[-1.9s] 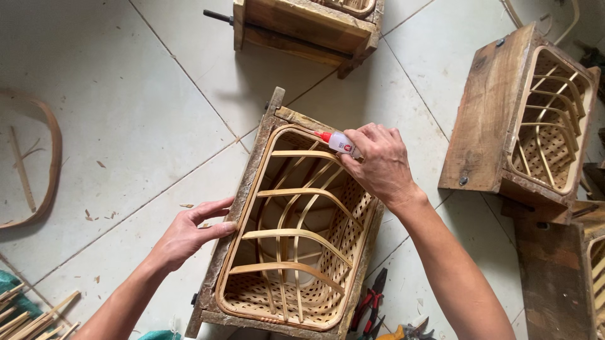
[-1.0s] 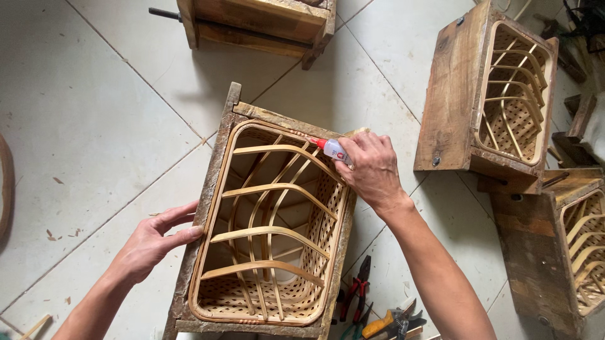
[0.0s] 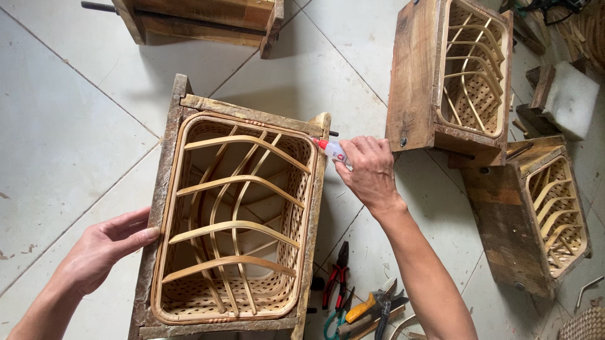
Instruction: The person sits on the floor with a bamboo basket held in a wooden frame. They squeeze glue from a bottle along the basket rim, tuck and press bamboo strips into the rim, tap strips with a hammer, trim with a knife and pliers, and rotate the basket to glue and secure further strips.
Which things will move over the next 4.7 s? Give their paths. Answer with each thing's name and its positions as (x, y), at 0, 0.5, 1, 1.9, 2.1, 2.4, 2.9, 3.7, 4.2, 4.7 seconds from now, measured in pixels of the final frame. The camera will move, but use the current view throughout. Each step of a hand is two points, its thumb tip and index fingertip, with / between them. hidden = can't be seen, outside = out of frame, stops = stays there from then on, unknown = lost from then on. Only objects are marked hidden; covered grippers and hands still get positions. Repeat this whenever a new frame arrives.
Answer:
bamboo basket in wooden frame: (234, 217) (282, 269) (311, 304) outside outside outside outside outside outside outside
glue bottle with red nozzle: (333, 151) (429, 285) (424, 312) outside outside outside outside outside stops
left hand: (153, 232)/(153, 214) (175, 301)/(172, 272) outside/(225, 313) outside outside outside outside outside outside outside
right hand: (336, 161)/(342, 144) (408, 267)/(392, 263) (412, 282)/(398, 287) outside outside outside outside outside outside outside

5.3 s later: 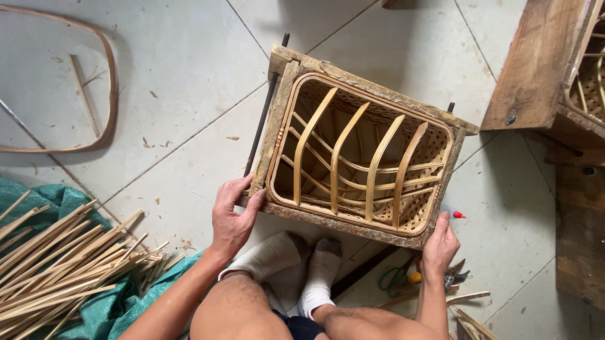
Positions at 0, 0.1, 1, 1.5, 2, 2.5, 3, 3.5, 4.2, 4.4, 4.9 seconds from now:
bamboo basket in wooden frame: (359, 154) (351, 155) (290, 119) (280, 105) (232, 78) stops
bent bamboo rim hoop: (52, 80) (52, 80) (52, 80) (52, 80) (52, 80) (145, 91) (228, 101) (212, 81) (234, 69) (240, 76) (293, 83)
dark-bladed knife: (388, 221) (388, 221) (388, 221) (388, 221) (388, 221) (388, 221) (388, 221) (364, 257) (372, 254) (369, 240) (335, 206)
left hand: (259, 194)/(251, 175) (251, 186)/(243, 170) (225, 138)/(185, 128) (227, 120)/(182, 102) (70, 110)/(58, 105) (42, 153)/(46, 142) (149, 173)/(156, 153) (229, 191)/(238, 169) (210, 179)/(222, 162) (205, 179)/(220, 160) (247, 189)/(262, 142)
right hand: (445, 216)/(430, 219) (436, 217)/(425, 214) (327, 216)/(318, 220) (315, 207)/(309, 214) (329, 213)/(323, 209) (365, 243)/(369, 235) (393, 253)/(392, 253) (378, 251)/(384, 255) (367, 241)/(367, 234) (369, 221)/(363, 213) (327, 172)/(310, 167)

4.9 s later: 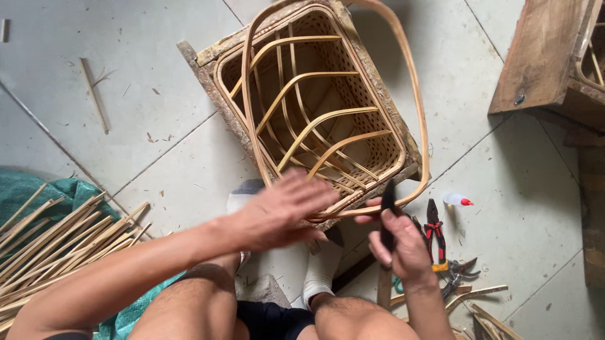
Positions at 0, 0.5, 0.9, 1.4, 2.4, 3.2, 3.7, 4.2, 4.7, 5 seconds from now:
bent bamboo rim hoop: (336, 106) (384, 104) (200, 59) (250, 108) (226, 89) (221, 104) (233, 113) (232, 118) (211, 89) (164, 81)
dark-bladed knife: (387, 238) (464, 235) (412, 262) (345, 225) (334, 233) (328, 255) (326, 259) (331, 261) (390, 272) (410, 266)
left hand: (317, 233)/(334, 183) (286, 98)/(295, 81) (280, 155)/(284, 143) (298, 195)/(312, 185) (280, 202)/(262, 200) (280, 223)/(281, 212) (251, 242)/(270, 216) (229, 252)/(250, 227) (249, 206)/(254, 196) (225, 172)/(226, 159)
right hand: (395, 212)/(373, 204) (485, 201)/(458, 193) (426, 224)/(384, 230) (347, 183)/(322, 170) (318, 205)/(312, 180) (313, 231)/(304, 216) (316, 242)/(302, 229) (321, 243)/(308, 233) (383, 243)/(380, 234) (408, 245)/(408, 246)

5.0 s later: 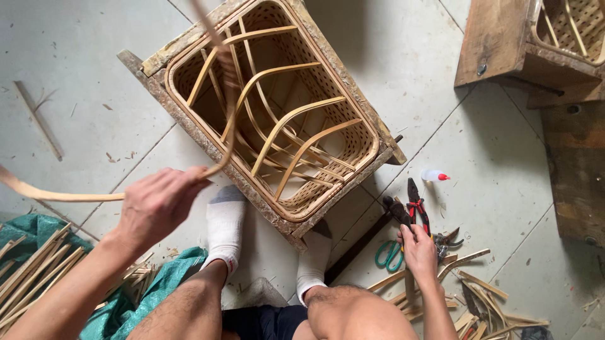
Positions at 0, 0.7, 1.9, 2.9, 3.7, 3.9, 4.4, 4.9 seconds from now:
bamboo basket in wooden frame: (271, 109) (271, 109) (271, 109) (265, 117) (256, 130) stops
bent bamboo rim hoop: (113, 99) (21, 136) (47, 179) stops
dark-bladed knife: (408, 247) (382, 244) stops
thin bamboo sliver: hidden (297, 134) (323, 211) hidden hidden (339, 197) (347, 202) (324, 199)
left hand: (204, 187)/(202, 173) (92, 175)/(93, 175) (261, 212)/(270, 200) (164, 172)/(160, 160) (185, 199)/(167, 182) (229, 217)/(223, 199) (272, 219)/(293, 193) (280, 222)/(302, 200)
right hand: (403, 226)/(403, 228) (303, 131)/(302, 132) (337, 220)/(334, 210) (374, 135)/(374, 131) (340, 203)/(336, 192) (347, 205)/(346, 195) (350, 206)/(354, 200) (331, 207)/(335, 200)

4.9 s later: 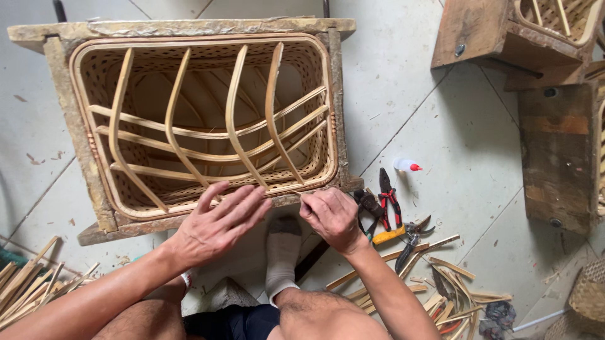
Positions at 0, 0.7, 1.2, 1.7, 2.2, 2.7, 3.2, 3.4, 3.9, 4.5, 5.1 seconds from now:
thin bamboo sliver: (296, 194) (307, 188) (310, 187) (313, 184) (315, 181) (306, 185) (310, 182) (311, 180) (313, 182) stops
left hand: (246, 222)/(269, 198) (272, 216)/(295, 189) (278, 212)/(302, 182) (273, 210)/(302, 181) (270, 208)/(296, 181) (269, 213)/(294, 186) (278, 208)/(301, 179) (279, 208)/(301, 179) (278, 209)/(301, 180) (277, 209)/(311, 180) (280, 207)/(311, 177)
right hand: (305, 201)/(308, 194) (317, 196)/(322, 190) (322, 194)/(320, 185) (341, 175)/(348, 174) (329, 185)/(334, 180) (320, 198)/(320, 187) (322, 188)/(316, 177) (323, 187)/(316, 175) (327, 186)/(324, 176) (328, 189)/(327, 178) (321, 181)/(322, 172)

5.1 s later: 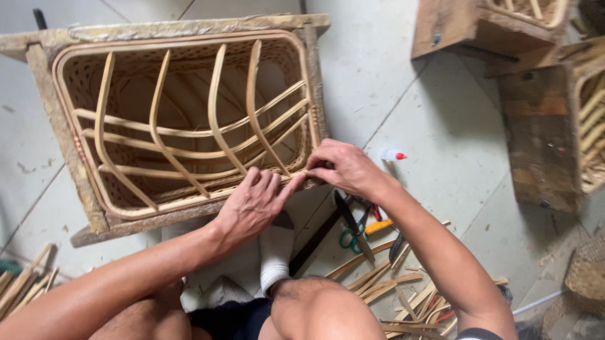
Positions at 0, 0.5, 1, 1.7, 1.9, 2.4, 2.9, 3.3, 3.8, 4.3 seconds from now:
glue bottle with red nozzle: (392, 155) (392, 155) (392, 155) (392, 155) (392, 155) (368, 159) (313, 158) (305, 153) (314, 153) (325, 152)
left hand: (271, 200)/(299, 169) (274, 195)/(287, 166) (267, 178)/(278, 155) (256, 194)/(273, 164) (249, 190)/(270, 164) stops
right hand: (309, 172)/(310, 164) (366, 214)/(368, 208) (380, 184)/(396, 177) (367, 198)/(372, 192) (378, 185)/(391, 177) (357, 168)/(368, 154) (326, 179)/(320, 155) (323, 171)/(316, 152) (329, 171)/(325, 153) (336, 167)/(333, 150)

